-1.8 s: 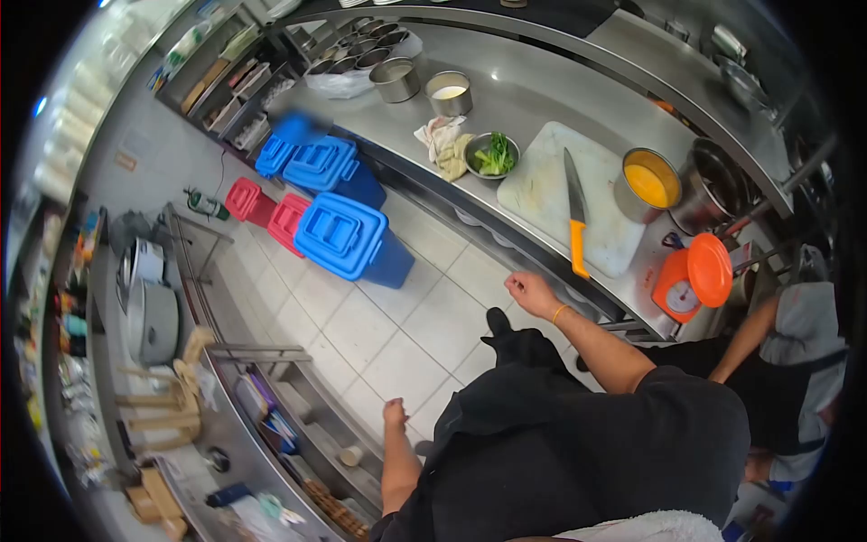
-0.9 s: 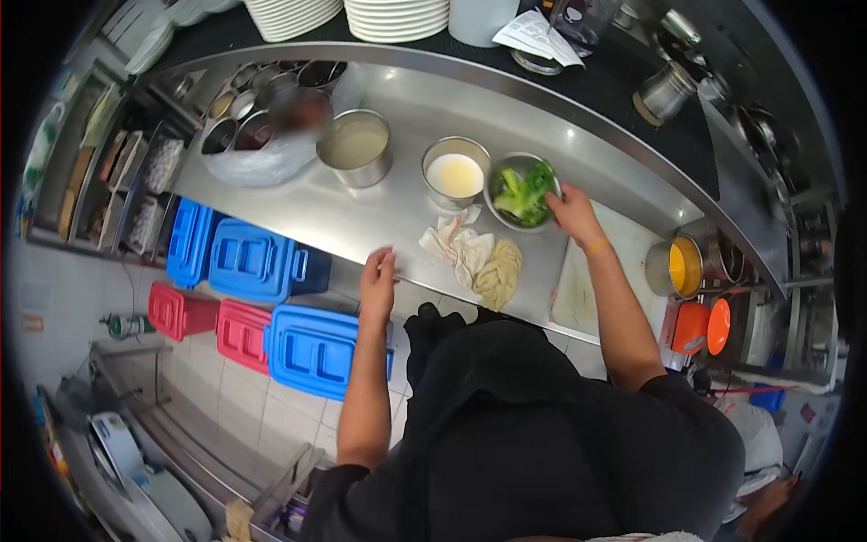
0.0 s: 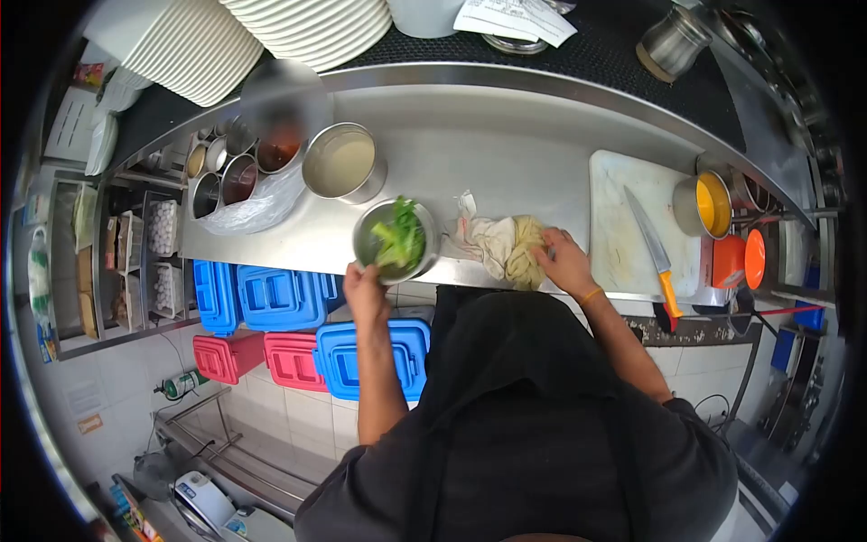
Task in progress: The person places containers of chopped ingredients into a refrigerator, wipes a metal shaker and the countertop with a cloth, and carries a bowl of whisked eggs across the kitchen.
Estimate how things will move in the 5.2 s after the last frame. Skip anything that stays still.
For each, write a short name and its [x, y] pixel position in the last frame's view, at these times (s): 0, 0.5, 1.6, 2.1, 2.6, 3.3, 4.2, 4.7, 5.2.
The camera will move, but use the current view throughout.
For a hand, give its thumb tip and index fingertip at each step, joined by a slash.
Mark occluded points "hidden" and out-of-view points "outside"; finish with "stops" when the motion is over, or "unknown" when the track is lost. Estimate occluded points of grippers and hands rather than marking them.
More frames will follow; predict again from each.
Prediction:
small steel bowl of green vegetables: [394, 240] [296, 241] [301, 227] stops
steel container of white liquid: [421, 252] [325, 247] [329, 235] stops
white cloth with blue stripe: [484, 240] [474, 232] [522, 129] [567, 150] [644, 194] [712, 199] [677, 44] [726, 144] [748, 169]
yellow rag: [527, 251] [528, 225] hidden [547, 207] [526, 225] stops
metal shaker: [673, 43] [673, 43] [673, 43] [673, 43] [673, 43] [673, 43] [724, 126] [715, 123] [705, 119]
left hand: [376, 263]/[370, 260] [294, 263]/[291, 261] [365, 316]/[370, 321] [605, 177]/[606, 145] [671, 147]/[674, 100] [691, 232]/[706, 189] [723, 148]/[732, 109] [731, 187]/[742, 147] [733, 197]/[731, 159]
right hand: [535, 250]/[544, 235] [492, 268]/[482, 234] [546, 130]/[550, 130] [507, 230]/[502, 222] [681, 191]/[658, 170] [732, 210]/[726, 176] [715, 50]/[697, 46] [766, 146]/[751, 127] [796, 191]/[792, 156]

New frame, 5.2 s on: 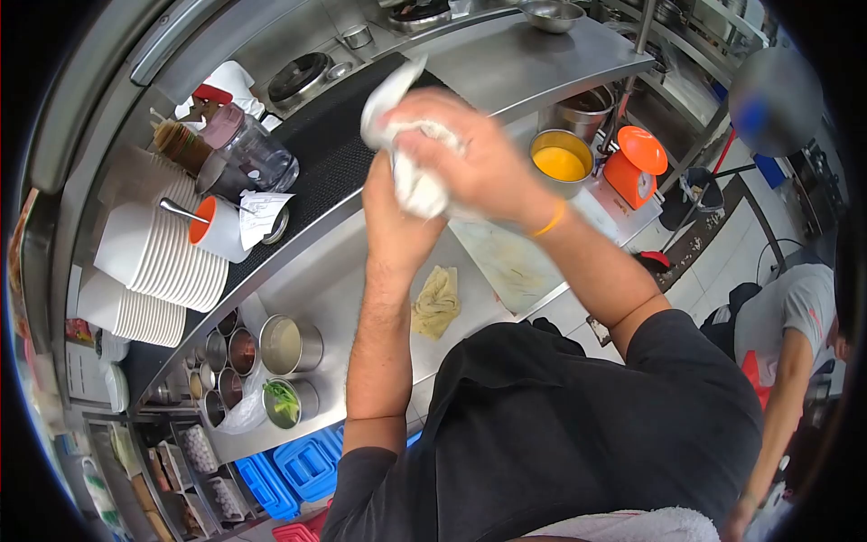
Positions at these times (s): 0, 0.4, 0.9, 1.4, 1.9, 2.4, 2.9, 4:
white cloth with blue stripe: [413, 152] [410, 184] [444, 171] [490, 137] [496, 237] [437, 271] [433, 249] [432, 227]
metal shaker: [370, 159] [356, 170] [346, 178] [415, 145] [503, 230] [434, 243] [414, 251] [415, 203]
left hand: [450, 174]/[422, 150] [388, 166]/[381, 152] [361, 174]/[371, 154] [447, 150]/[424, 128] [410, 217]/[415, 171] [380, 330]/[383, 261] [442, 306]/[376, 246] [377, 238]/[406, 203]
right hand: [429, 116]/[410, 96] [423, 201]/[403, 152] [448, 211]/[426, 165] [499, 137]/[462, 122] [482, 229]/[470, 179] [439, 255]/[421, 199] [436, 261]/[424, 211] [428, 234]/[409, 183]

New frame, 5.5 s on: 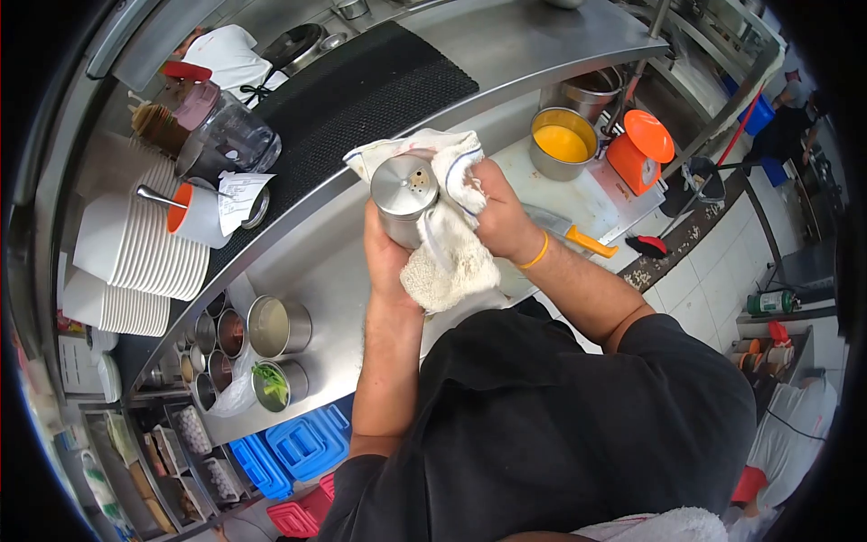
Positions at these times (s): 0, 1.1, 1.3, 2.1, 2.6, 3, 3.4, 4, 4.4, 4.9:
white cloth with blue stripe: [444, 230] [529, 195] [527, 192] [514, 190] [497, 192] [474, 219] [482, 212] [508, 197] [494, 202] [498, 147]
metal shaker: [405, 196] [469, 180] [485, 199] [451, 204] [430, 208] [436, 215] [442, 205] [442, 203] [442, 202] [433, 199]
left hand: [369, 186]/[414, 159] [520, 209]/[457, 151] [539, 232]/[465, 147] [474, 210]/[434, 179] [460, 214]/[418, 185] [471, 219]/[432, 181] [464, 207]/[425, 175] [460, 209]/[415, 168] [460, 215]/[431, 164] [460, 208]/[421, 162]
right hand: [439, 177]/[406, 159] [520, 183]/[501, 143] [514, 217]/[498, 152] [502, 164]/[487, 137] [490, 159]/[463, 158] [463, 254]/[452, 189] [463, 246]/[451, 176] [493, 195]/[483, 147] [478, 176]/[456, 156] [485, 138]/[466, 115]

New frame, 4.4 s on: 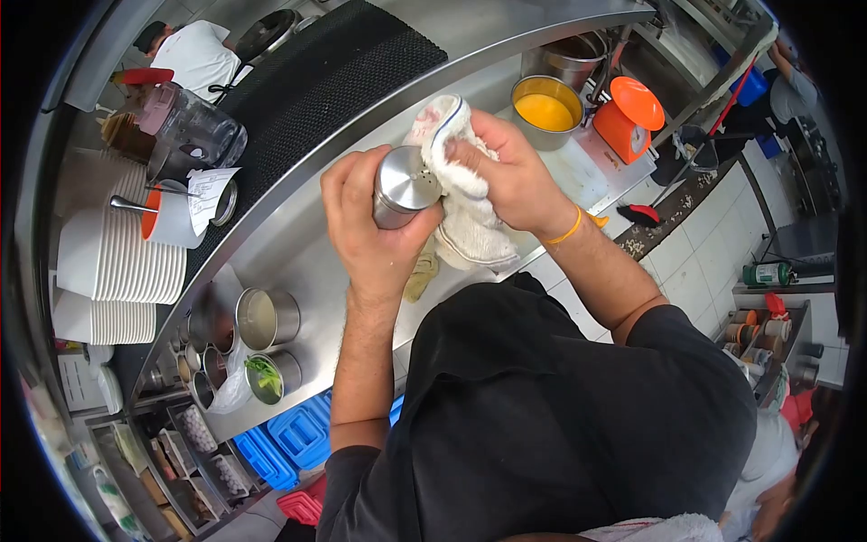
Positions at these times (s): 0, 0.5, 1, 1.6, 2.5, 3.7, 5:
white cloth with blue stripe: [461, 183] [462, 123] [428, 145] [461, 239] [506, 153] [453, 189] [412, 190]
metal shaker: [405, 186] [395, 182] [355, 186] [317, 189] [355, 197] [399, 178] [368, 209]
left hand: [429, 197]/[388, 147] [427, 190]/[379, 146] [406, 193]/[359, 157] [306, 177]/[318, 143] [360, 185]/[350, 157] [312, 246]/[295, 144] [327, 226]/[342, 187]
right hand: [440, 156]/[416, 136] [445, 114]/[425, 90] [426, 123]/[411, 122] [485, 169]/[446, 177] [502, 200]/[493, 146] [406, 233]/[404, 146] [398, 217]/[379, 169]

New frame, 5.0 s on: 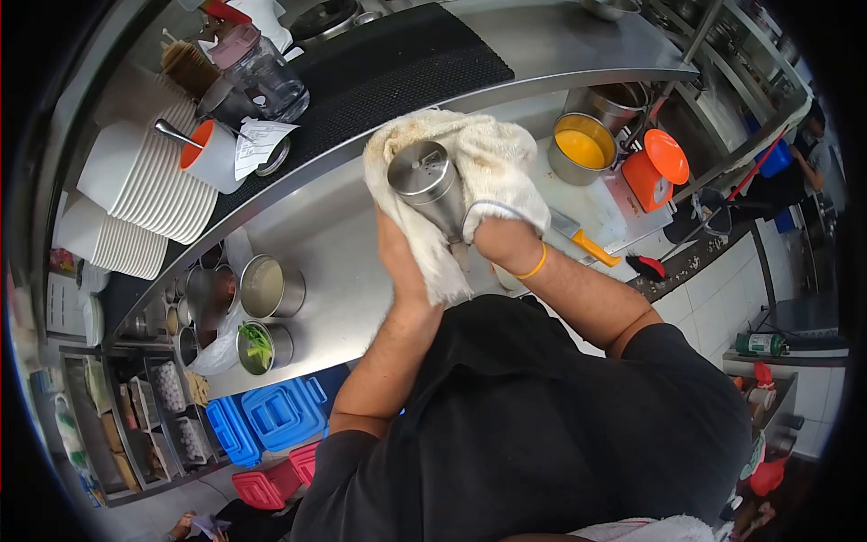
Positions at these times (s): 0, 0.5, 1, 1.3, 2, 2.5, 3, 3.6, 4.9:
white cloth with blue stripe: [467, 183] [467, 189] [506, 161] [508, 138] [507, 137] [505, 169] [522, 114] [361, 136] [294, 119]
metal shaker: [429, 187] [447, 143] [476, 112] [476, 109] [458, 133] [436, 151] [308, 105] [301, 96] [301, 96]
left hand: [383, 196]/[401, 166] [410, 173]/[426, 149] [444, 166]/[437, 135] [405, 155]/[378, 130] [483, 153]/[437, 102] [451, 161]/[403, 113] [325, 92]/[277, 97] [334, 194]/[302, 174] [259, 207]/[260, 184]
right hand: [449, 205]/[443, 156] [438, 234]/[430, 185] [491, 151]/[487, 99] [513, 131]/[480, 96] [489, 125]/[464, 103] [466, 170]/[448, 139] [510, 129]/[489, 92] [335, 162]/[319, 142] [327, 129]/[288, 105]

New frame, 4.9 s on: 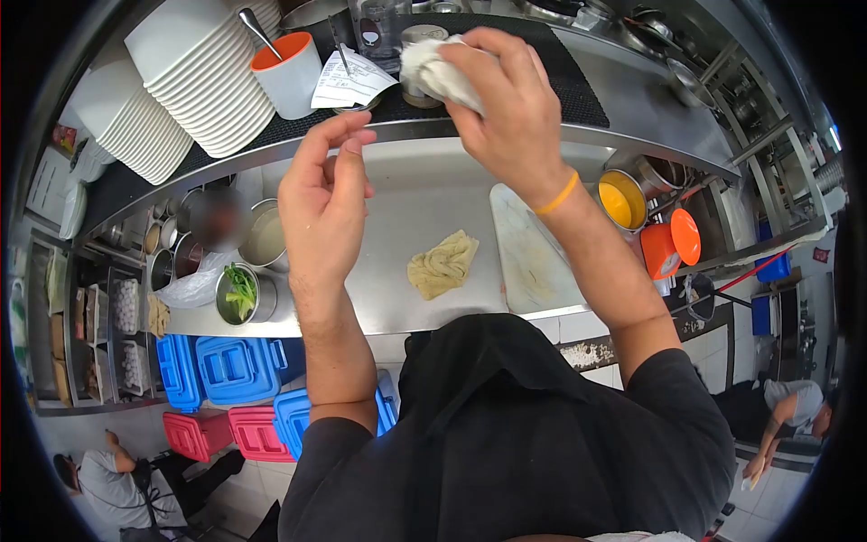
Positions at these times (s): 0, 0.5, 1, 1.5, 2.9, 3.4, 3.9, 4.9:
white cloth with blue stripe: [440, 73] [424, 119] [448, 254] [414, 229] [425, 329] [502, 287] [455, 260] [466, 249]
yellow rag: [442, 264] [442, 264] [442, 264] [421, 264] [440, 310] [483, 324] [438, 306] [463, 294]
left hand: [359, 145]/[366, 120] [364, 202]/[367, 185] [445, 267]/[449, 255] [328, 314]/[329, 309] [341, 291]/[345, 287] [483, 278]/[474, 267] [467, 289]/[441, 252] [466, 254]/[449, 254]
right hand: [462, 100]/[450, 57] [451, 148]/[435, 121] [458, 224]/[462, 211] [417, 261]/[414, 233] [436, 337]/[423, 327] [537, 326]/[527, 283] [610, 311]/[613, 297] [634, 222]/[640, 225]

